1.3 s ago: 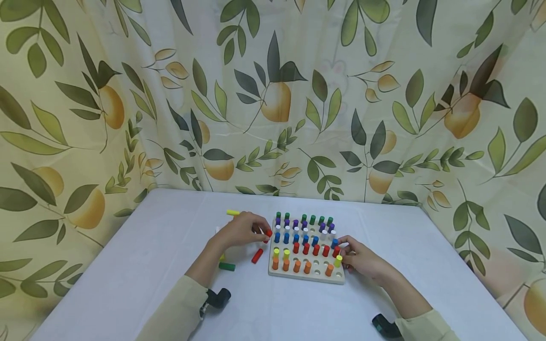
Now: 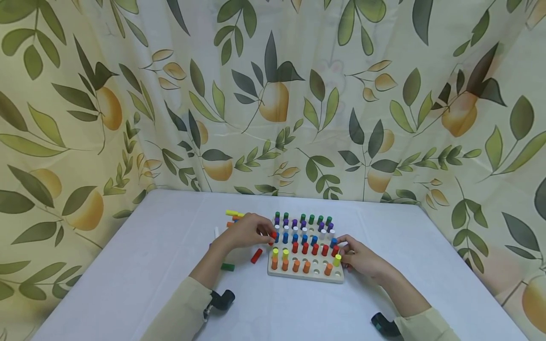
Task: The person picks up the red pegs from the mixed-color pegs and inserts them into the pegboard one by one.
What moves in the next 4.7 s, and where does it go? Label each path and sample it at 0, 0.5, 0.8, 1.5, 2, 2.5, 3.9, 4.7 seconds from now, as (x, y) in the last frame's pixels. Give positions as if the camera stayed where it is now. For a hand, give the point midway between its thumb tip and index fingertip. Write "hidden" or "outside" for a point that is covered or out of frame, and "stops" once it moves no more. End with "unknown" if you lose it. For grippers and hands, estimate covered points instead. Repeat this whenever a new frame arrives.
red peg: (273, 237) (275, 237) (277, 238) (280, 238) (282, 240) (284, 241) stops
left hand: (284, 238) (286, 239) (288, 240) (291, 239) (293, 241) (295, 241) stops

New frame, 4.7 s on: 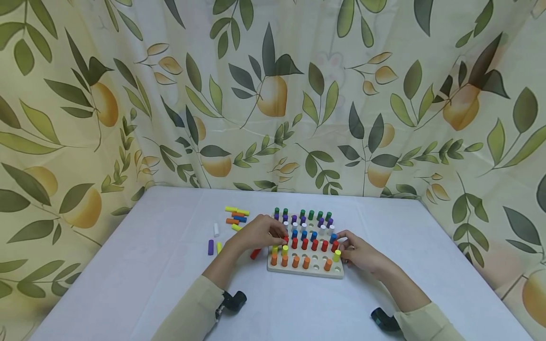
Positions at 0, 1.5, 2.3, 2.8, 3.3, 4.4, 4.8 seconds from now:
left hand: (295, 240) (291, 239) (279, 236) (273, 236) (269, 237) (268, 246) (272, 248)

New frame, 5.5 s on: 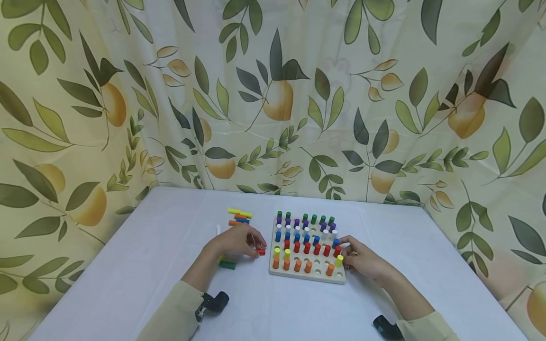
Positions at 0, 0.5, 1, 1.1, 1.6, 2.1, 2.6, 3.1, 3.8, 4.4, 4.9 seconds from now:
red peg: (261, 252) (260, 250) (260, 248) (261, 246) (260, 241) (258, 239) (257, 237) (258, 236) (261, 237) (266, 239) (271, 239)
left hand: (272, 252) (272, 252) (272, 250) (272, 249) (272, 244) (270, 241) (269, 239) (269, 237) (271, 238) (277, 239) (282, 239)

